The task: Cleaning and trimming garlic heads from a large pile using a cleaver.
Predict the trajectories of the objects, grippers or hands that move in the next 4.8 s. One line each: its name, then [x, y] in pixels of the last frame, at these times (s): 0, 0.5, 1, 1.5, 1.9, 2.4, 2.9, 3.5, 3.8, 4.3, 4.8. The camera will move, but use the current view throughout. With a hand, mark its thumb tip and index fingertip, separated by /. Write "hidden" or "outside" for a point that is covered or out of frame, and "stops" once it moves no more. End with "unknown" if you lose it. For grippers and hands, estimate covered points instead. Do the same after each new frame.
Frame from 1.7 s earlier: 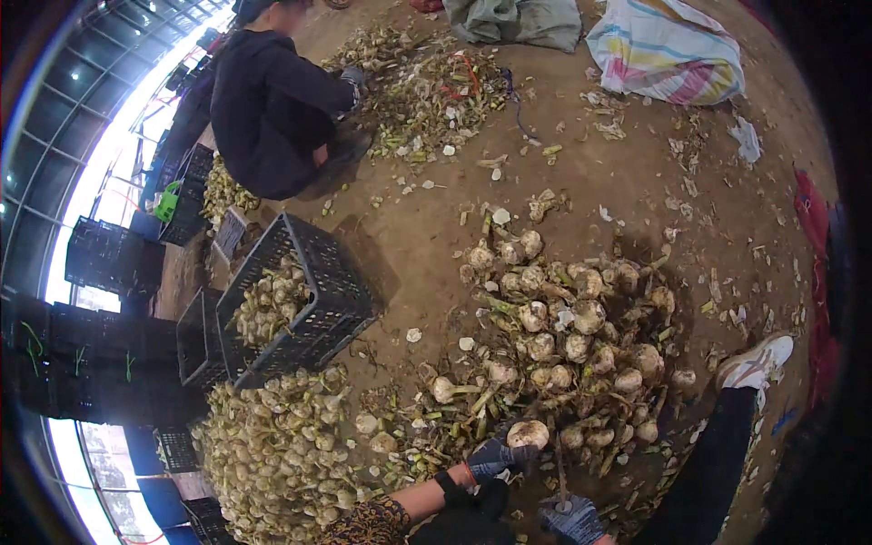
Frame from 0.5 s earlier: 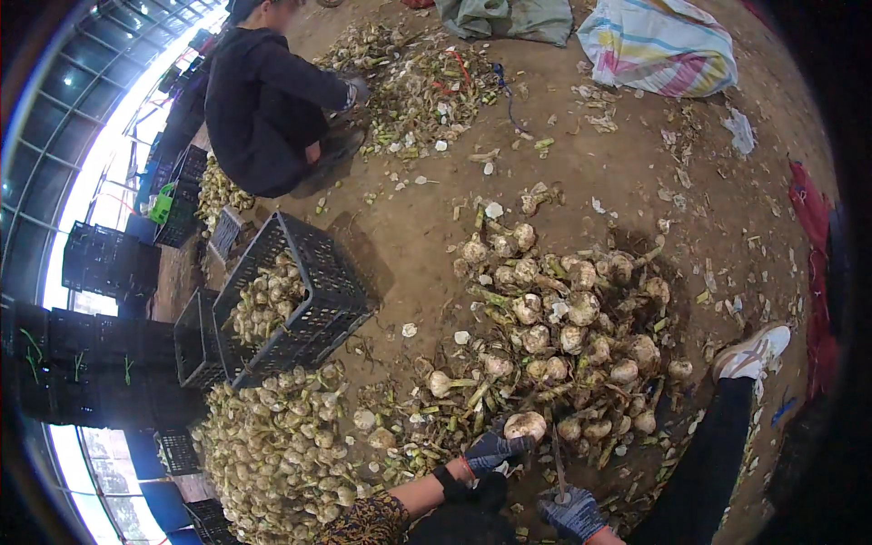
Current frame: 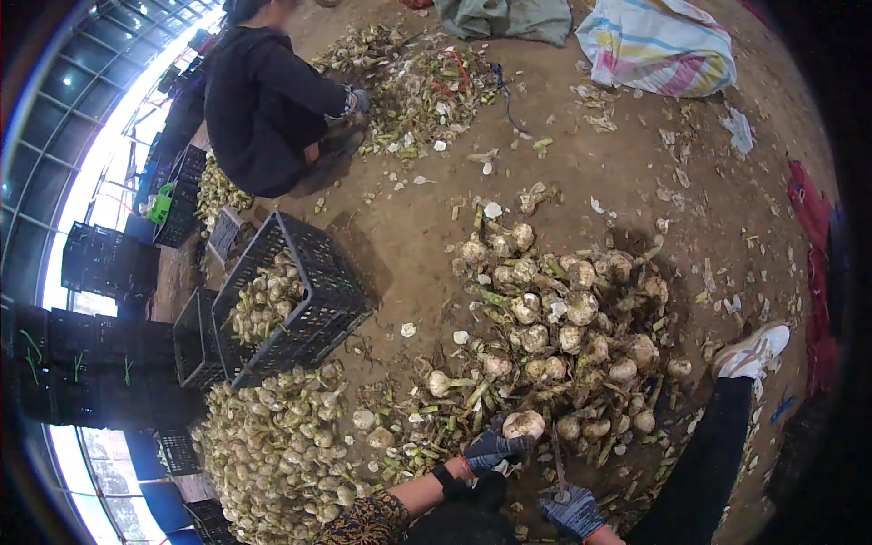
steel cleaver: [557, 463] [559, 462] [561, 463] [563, 462] [560, 463] [560, 462] [557, 462] [560, 462] [559, 456] [521, 457] [500, 470]
large garlic head: [523, 425] [523, 425] [524, 427] [524, 427] [524, 427] [525, 428] [521, 430] [526, 438] [511, 430] [513, 428] [516, 442]
left hand: [527, 441]/[526, 413] [531, 438]/[530, 415] [530, 440]/[531, 417] [529, 442]/[531, 420] [527, 440]/[530, 418] [526, 446]/[526, 421] [525, 445]/[529, 422] [524, 460]/[530, 430] [518, 453]/[519, 417] [510, 457]/[514, 408] [515, 460]/[523, 423]
right hand: [541, 506]/[545, 499] [541, 503]/[545, 496] [544, 503]/[550, 488] [542, 507]/[546, 500] [541, 505]/[544, 499] [543, 507]/[546, 501] [540, 508]/[543, 503] [546, 504]/[556, 503] [553, 493]/[566, 479] [555, 480]/[568, 467] [542, 488]/[556, 472]

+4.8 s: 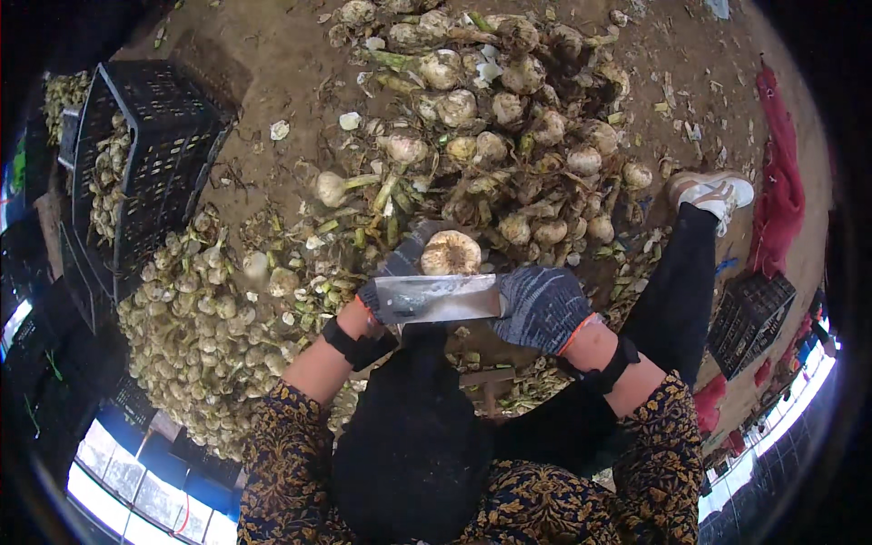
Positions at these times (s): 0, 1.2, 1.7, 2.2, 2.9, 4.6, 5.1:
steel cleaver: [439, 298] [493, 221] [461, 259] [485, 230] [497, 236] [499, 234] [451, 254]
large garlic head: [451, 256] [402, 260] [371, 207] [208, 291] hidden hidden hidden
small white garlic head: [330, 188] [330, 188] [330, 188] [330, 188] [329, 183] [409, 278] [349, 208]
left hand: [456, 282]/[454, 228] [434, 296]/[402, 228] [368, 217]/[393, 202] [218, 289]/[216, 278] [348, 196]/[327, 186] [451, 296]/[428, 248] [366, 226]/[378, 203]
right hand: [501, 318]/[512, 294] [528, 275]/[527, 266] [455, 333]/[450, 349] [480, 321]/[466, 309] [483, 312]/[484, 303] [527, 274]/[535, 264] [452, 335]/[452, 348]

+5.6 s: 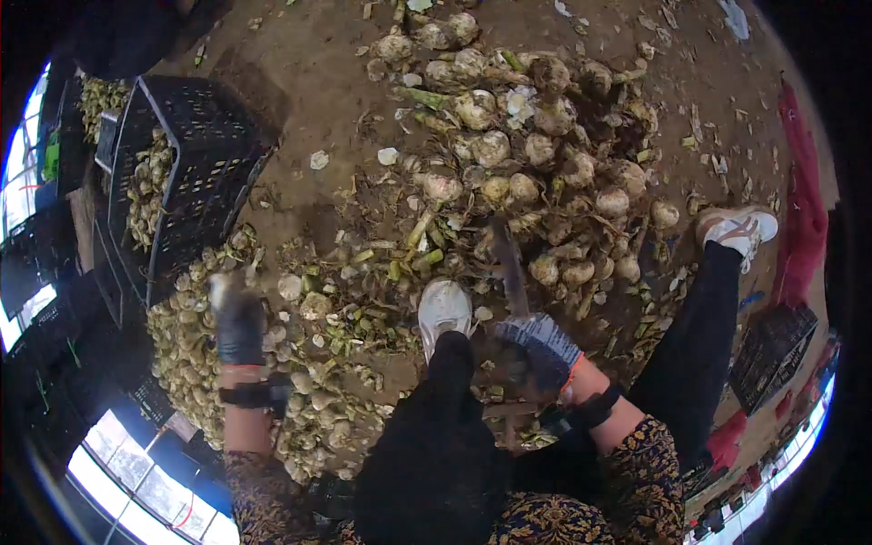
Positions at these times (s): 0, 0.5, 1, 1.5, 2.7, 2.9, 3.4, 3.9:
steel cleaver: [511, 270] [522, 274] [498, 280] [457, 310] [493, 271] [484, 280] [520, 248] [539, 221]
pinkish garlic head: [440, 187] [440, 187] [434, 224] [466, 276] [394, 227] [400, 225] hidden hidden
left hand: [233, 285]/[236, 272] [449, 220]/[409, 184] [449, 245]/[431, 204] [464, 306]/[455, 242] [401, 240]/[414, 216] [401, 238]/[424, 212] [194, 302]/[194, 290] [482, 137]/[463, 86]
right hand: [502, 329]/[494, 342] [515, 347]/[513, 325] [527, 322]/[543, 310] [512, 337]/[527, 314] [488, 355]/[482, 360] [476, 359]/[477, 367] [507, 334]/[498, 324] [524, 297]/[516, 286]

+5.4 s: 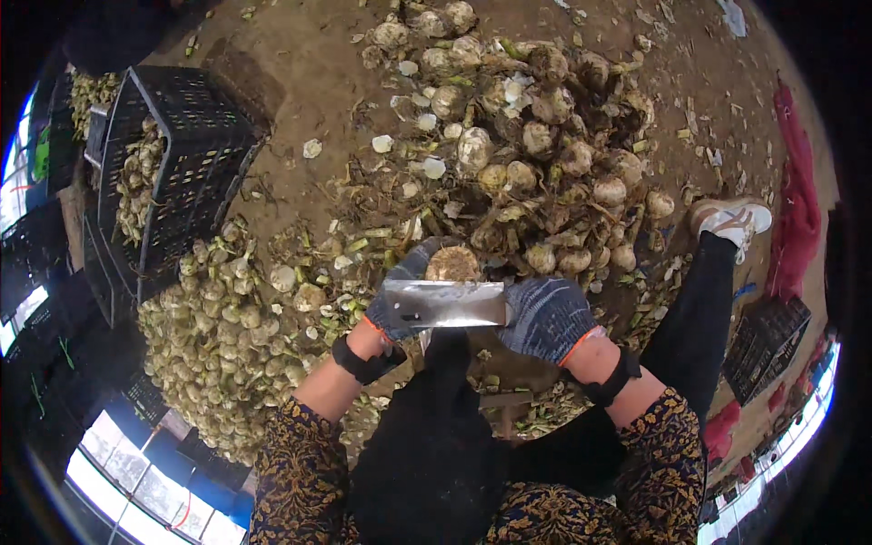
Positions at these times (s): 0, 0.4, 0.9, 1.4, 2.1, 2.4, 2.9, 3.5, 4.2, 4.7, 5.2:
steel cleaver: [446, 304] [458, 305] [519, 244] [477, 274] [529, 230] [542, 231] [504, 256] [450, 300] [507, 253] [471, 276] [531, 228]
garlic head: [452, 267] [459, 271] [443, 287] [386, 224] [166, 307] hidden hidden hidden hidden hidden hidden
garlic head: [474, 147] [474, 147] [474, 147] [474, 147] [474, 147] [474, 147] [448, 203] [462, 260] [402, 251] [412, 248] [180, 299]
left hand: [441, 277]/[451, 242] [455, 301]/[458, 260] [461, 307]/[439, 259] [389, 233]/[405, 218] [199, 286]/[182, 283] [455, 188]/[439, 134] [474, 232]/[448, 172] [456, 275]/[463, 234] [430, 281]/[421, 249] [408, 254]/[419, 235] [203, 285]/[200, 268]
right hand: [506, 327]/[518, 307] [521, 322]/[530, 307] [548, 302]/[561, 283] [477, 351]/[472, 360] [509, 307]/[511, 310] [523, 308]/[527, 311] [534, 301]/[550, 291] [510, 328]/[524, 307] [531, 328]/[530, 314] [464, 342]/[459, 357] [514, 322]/[513, 313]

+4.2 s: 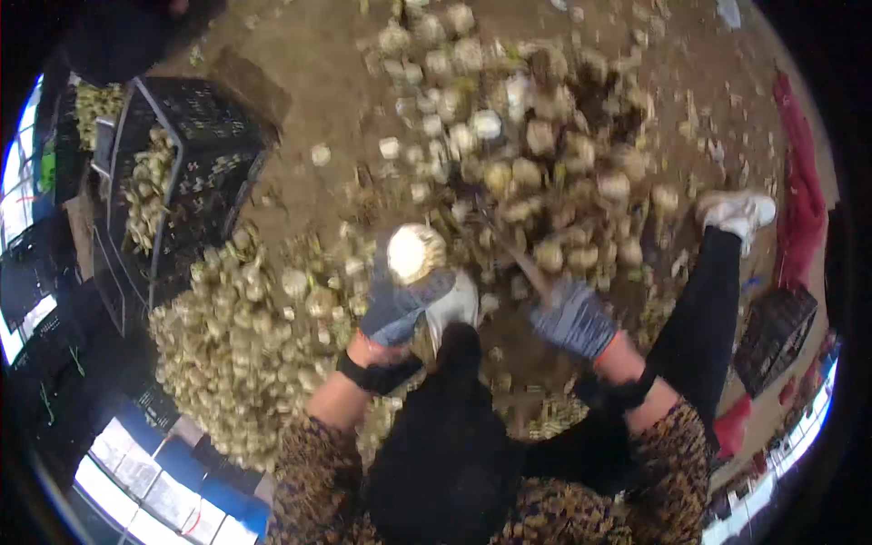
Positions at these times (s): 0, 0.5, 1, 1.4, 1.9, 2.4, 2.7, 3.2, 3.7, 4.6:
steel cleaver: [518, 256] [483, 279] [541, 231] [551, 248] [509, 253] [459, 295] [465, 304] [522, 269] [541, 266] [570, 261]
garlic head: [416, 255] [425, 251] [193, 305] hidden hidden hidden hidden hidden hidden hidden
small garlic head: [462, 139] [462, 139] [462, 139] [464, 140] [433, 195] [457, 261] [460, 268] [404, 260] [449, 294] hidden
left hand: [443, 284]/[434, 253] [421, 258]/[432, 240] [216, 290]/[213, 274] [481, 156]/[443, 132] [454, 218]/[424, 172] [475, 296]/[454, 242] [458, 306]/[457, 264] [429, 271]/[422, 244] [446, 300]/[443, 266] [538, 198]/[511, 158]
right hand: [543, 329]/[541, 316] [477, 344]/[472, 358] [525, 323]/[524, 315] [541, 321]/[534, 308] [536, 304]/[551, 292] [516, 318]/[533, 301] [527, 327]/[539, 307] [526, 332]/[531, 320] [472, 353]/[472, 360] [559, 328]/[551, 307]

